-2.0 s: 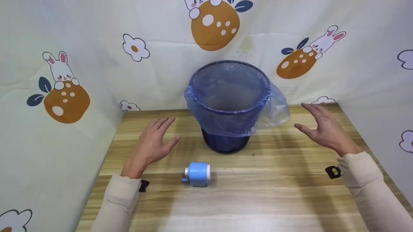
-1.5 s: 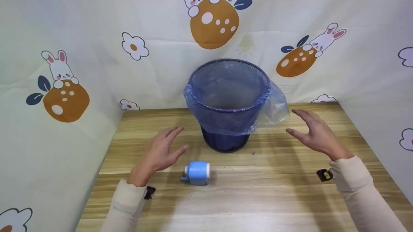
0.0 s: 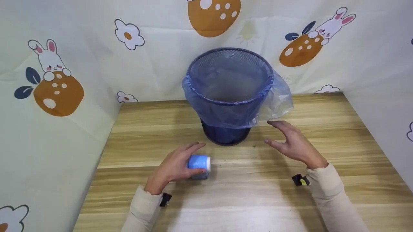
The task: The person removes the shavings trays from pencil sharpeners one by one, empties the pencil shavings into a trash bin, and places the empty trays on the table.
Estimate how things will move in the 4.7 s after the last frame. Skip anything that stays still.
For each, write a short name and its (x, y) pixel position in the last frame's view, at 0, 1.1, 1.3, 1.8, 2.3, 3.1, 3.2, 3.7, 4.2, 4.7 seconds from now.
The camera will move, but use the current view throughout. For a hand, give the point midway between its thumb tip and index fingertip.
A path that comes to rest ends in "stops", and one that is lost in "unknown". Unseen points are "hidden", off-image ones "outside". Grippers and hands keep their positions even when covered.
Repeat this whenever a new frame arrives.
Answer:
blue pencil sharpener: (198, 166) (200, 166) (200, 165) (208, 160) (212, 156) (217, 149) (218, 150) (221, 151) stops
left hand: (203, 159) (202, 168) (203, 169) (211, 163) (215, 158) (220, 152) (221, 152) (225, 154) stops
right hand: (264, 133) (248, 138) (246, 139) (244, 140) (240, 144) (230, 150) (229, 152) (227, 154) (227, 157) (227, 158)

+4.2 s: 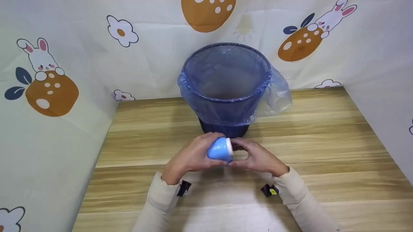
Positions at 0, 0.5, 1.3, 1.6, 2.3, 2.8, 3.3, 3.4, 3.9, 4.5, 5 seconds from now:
blue pencil sharpener: (219, 150) (219, 151) (219, 150) (219, 150) (219, 154) (217, 154) (215, 153) (215, 153) (211, 154) (209, 156) (207, 157)
right hand: (224, 155) (225, 156) (223, 155) (224, 155) (225, 158) (227, 157) (227, 157) (227, 157) (229, 158) (232, 158) (234, 157)

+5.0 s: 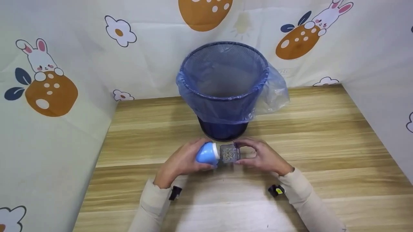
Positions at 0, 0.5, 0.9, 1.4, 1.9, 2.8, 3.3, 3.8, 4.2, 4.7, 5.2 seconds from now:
clear plastic shavings tray: (230, 153) (232, 152) (234, 151) (235, 151) (236, 152) (236, 152) (236, 152) (237, 152) (237, 152) stops
left hand: (210, 157) (209, 158) (208, 158) (209, 159) (209, 161) (210, 161) (210, 150) (208, 139) (207, 128) (209, 113) (209, 106)
right hand: (232, 155) (235, 154) (236, 154) (237, 153) (238, 153) (239, 154) (239, 154) (240, 154) stops

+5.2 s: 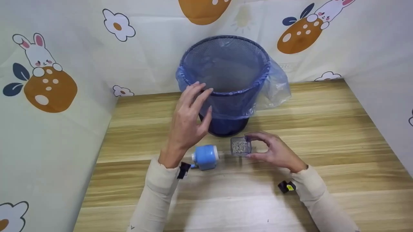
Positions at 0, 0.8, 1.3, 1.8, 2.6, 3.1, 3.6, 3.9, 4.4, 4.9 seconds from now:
clear plastic shavings tray: (241, 146) (243, 141) (245, 133) (249, 123) (246, 106) (243, 90) (241, 75) (239, 69) (238, 62) (238, 62)
right hand: (243, 149) (247, 143) (249, 136) (252, 126) (252, 110) (249, 93) (247, 77) (245, 72) (241, 65) (240, 64)

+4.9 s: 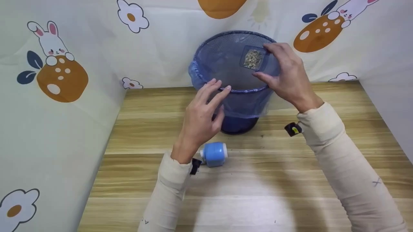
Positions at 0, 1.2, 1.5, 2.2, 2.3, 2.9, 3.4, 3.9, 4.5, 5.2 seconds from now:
clear plastic shavings tray: (254, 59) (252, 59) (252, 58) (251, 59) (251, 59) (249, 58) (249, 57) (247, 57) (246, 55) (246, 52)

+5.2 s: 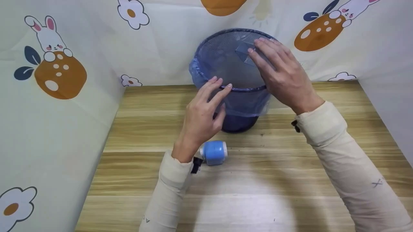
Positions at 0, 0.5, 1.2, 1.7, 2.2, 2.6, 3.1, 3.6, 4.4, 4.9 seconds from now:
clear plastic shavings tray: (248, 50) (247, 48) (248, 47) (253, 47) (263, 49) (268, 51) (272, 56) (274, 62) (276, 71) (281, 76)
right hand: (253, 59) (254, 61) (255, 60) (260, 56) (269, 55) (274, 56) (277, 61) (280, 67) (281, 76) (286, 82)

